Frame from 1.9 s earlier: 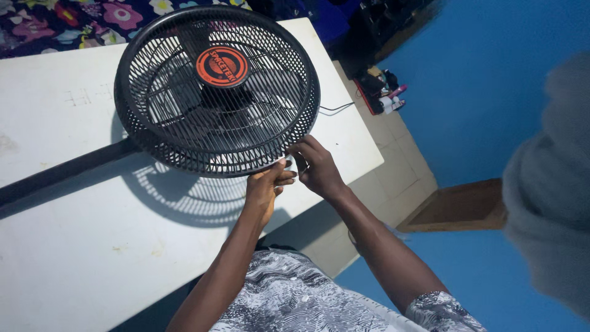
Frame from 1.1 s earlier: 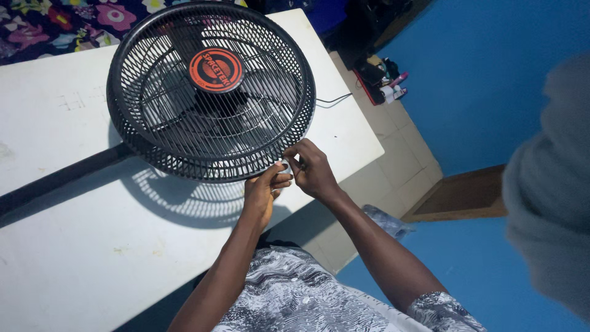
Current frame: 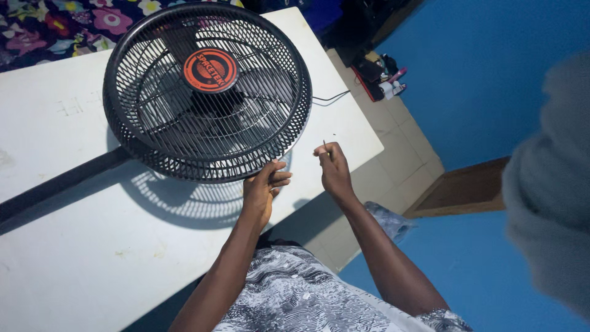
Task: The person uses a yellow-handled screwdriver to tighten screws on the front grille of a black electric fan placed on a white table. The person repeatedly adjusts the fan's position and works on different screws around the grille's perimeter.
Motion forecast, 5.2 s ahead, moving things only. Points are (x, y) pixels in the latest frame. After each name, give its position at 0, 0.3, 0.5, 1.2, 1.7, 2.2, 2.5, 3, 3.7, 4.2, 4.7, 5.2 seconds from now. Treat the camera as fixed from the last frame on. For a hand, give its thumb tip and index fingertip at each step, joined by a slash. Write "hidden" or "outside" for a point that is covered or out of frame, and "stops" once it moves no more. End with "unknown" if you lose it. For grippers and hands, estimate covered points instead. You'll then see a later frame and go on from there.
yellow-handled screwdriver: (326, 150) (323, 153) (325, 151) (311, 145) (305, 145) (300, 144) (300, 143) (299, 143) (295, 145) stops
right hand: (319, 148)/(316, 149) (317, 152)/(319, 152) (313, 148)/(314, 148) (305, 147)/(306, 144) (299, 147)/(298, 143) (294, 146)/(297, 144) (292, 145)/(297, 144) (292, 146)/(296, 143) (292, 149)/(292, 144) (287, 146)/(292, 146) (280, 144)/(298, 149) (289, 144)/(292, 141)

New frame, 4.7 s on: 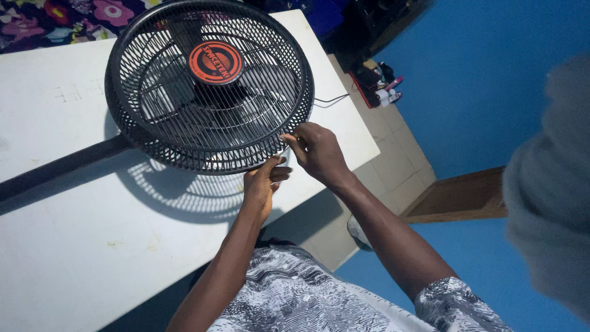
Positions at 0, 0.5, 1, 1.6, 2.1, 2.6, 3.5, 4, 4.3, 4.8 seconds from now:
right hand: (281, 139)/(299, 145) (290, 140)/(293, 137) (294, 144)/(293, 136) (292, 143)/(295, 140) (291, 145)/(293, 137) (282, 138)/(293, 138) (298, 135)/(300, 138) (290, 137)/(303, 140) stops

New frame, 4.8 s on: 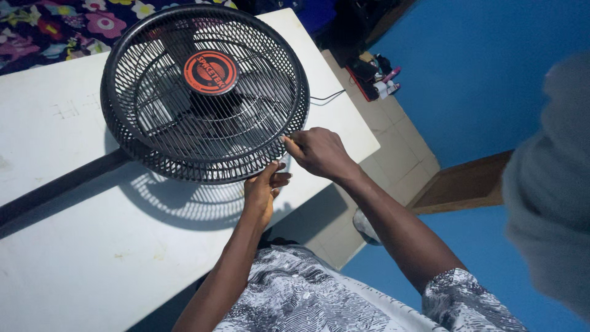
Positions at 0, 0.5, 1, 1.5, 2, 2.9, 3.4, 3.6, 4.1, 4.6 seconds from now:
right hand: (286, 141)/(296, 150) (293, 141)/(299, 140) (279, 140)/(295, 141) (286, 144)/(292, 144) (287, 139)/(294, 139) (291, 139)/(298, 140) (286, 133)/(299, 146) (293, 136)/(294, 132) (282, 139)/(298, 140) (287, 138)/(294, 138)

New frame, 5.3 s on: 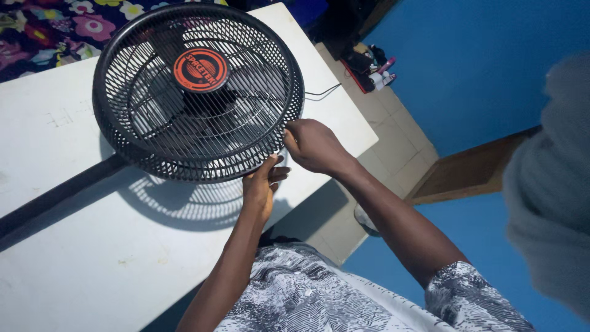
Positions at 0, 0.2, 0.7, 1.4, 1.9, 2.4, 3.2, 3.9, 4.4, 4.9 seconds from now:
yellow-handled screwdriver: (287, 138) (287, 138) (285, 133) (285, 135) (286, 136) (286, 139) (333, 154) (407, 172) (508, 197) (334, 142)
black electric fan: (198, 92) (197, 93) (199, 91) (202, 90) (204, 89) (208, 90) (236, 121) (211, 126) (224, 125) (197, 146)
left hand: (274, 158)/(280, 160) (274, 155)/(279, 158) (275, 157)/(279, 159) (274, 156)/(280, 158) (274, 155)/(280, 159) (270, 160)/(277, 161) (266, 185)/(270, 185) (244, 197)/(250, 197) (255, 189)/(261, 192) (229, 218)/(240, 211)
right hand: (285, 134)/(288, 135) (287, 130)/(295, 131) (279, 131)/(293, 136) (280, 133)/(290, 143) (281, 137)/(290, 139) (278, 140)/(292, 149) (322, 155)/(321, 167) outside (515, 203)/(511, 232) (327, 141)/(329, 148)

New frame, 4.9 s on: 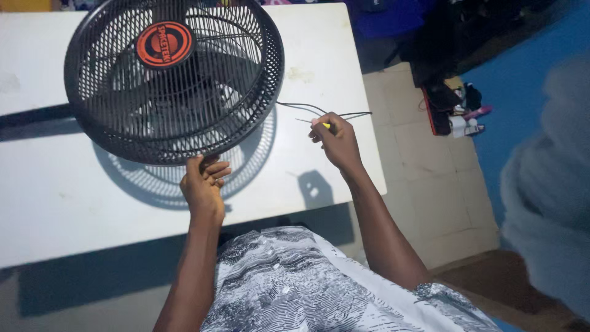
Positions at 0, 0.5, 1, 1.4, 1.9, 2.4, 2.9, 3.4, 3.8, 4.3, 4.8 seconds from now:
yellow-handled screwdriver: (322, 124) (328, 131) (329, 132) (336, 132) (337, 129) (328, 145) (326, 147) (328, 135) (324, 125) (276, 135) (251, 134)
black electric fan: (173, 68) (174, 86) (172, 88) (181, 89) stops
left hand: (198, 156)/(214, 158) (190, 179)/(205, 178) (210, 176)/(219, 173) (249, 166)/(254, 165) (279, 151)/(283, 151) (277, 156)/(281, 155) (275, 162)/(278, 159) (277, 162)/(280, 160) (265, 167)/(270, 165) (215, 184)/(222, 180) (162, 180)/(171, 174)
right hand: (314, 121)/(316, 130) (324, 128)/(319, 131) (324, 133)/(321, 136) (331, 129)/(330, 132) (325, 131)/(328, 131) (325, 155)/(326, 152) (323, 156)/(328, 155) (317, 136)/(318, 139) (312, 125)/(311, 128) (264, 138)/(262, 137) (238, 138)/(237, 133)

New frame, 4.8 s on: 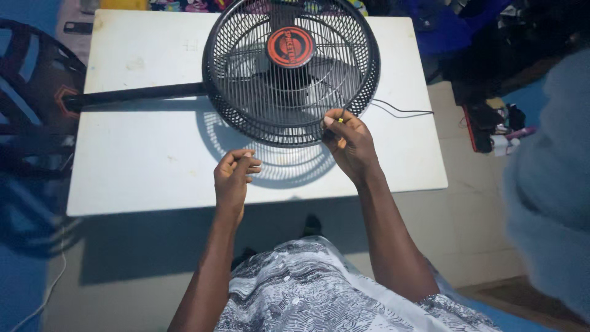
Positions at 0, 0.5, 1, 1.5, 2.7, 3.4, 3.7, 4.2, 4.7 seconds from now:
yellow-handled screwdriver: (341, 118) (348, 99) (351, 84) (330, 87) (320, 90) (307, 94) (280, 89) (271, 91) (272, 90)
left hand: (248, 156)/(254, 152) (245, 141)/(250, 141) (253, 123)/(247, 123) (264, 109)/(262, 117) (257, 107)/(257, 114) (251, 103)/(251, 105) (250, 102)/(251, 106) (253, 104)/(254, 107) (257, 107)/(258, 108)
right hand: (329, 121)/(328, 117) (335, 102)/(335, 100) (338, 86)/(338, 85) (318, 86)/(320, 85) (304, 89)/(308, 89) (291, 89)/(294, 92) (263, 84)/(268, 87) (256, 89)/(261, 90) (256, 86)/(259, 88)

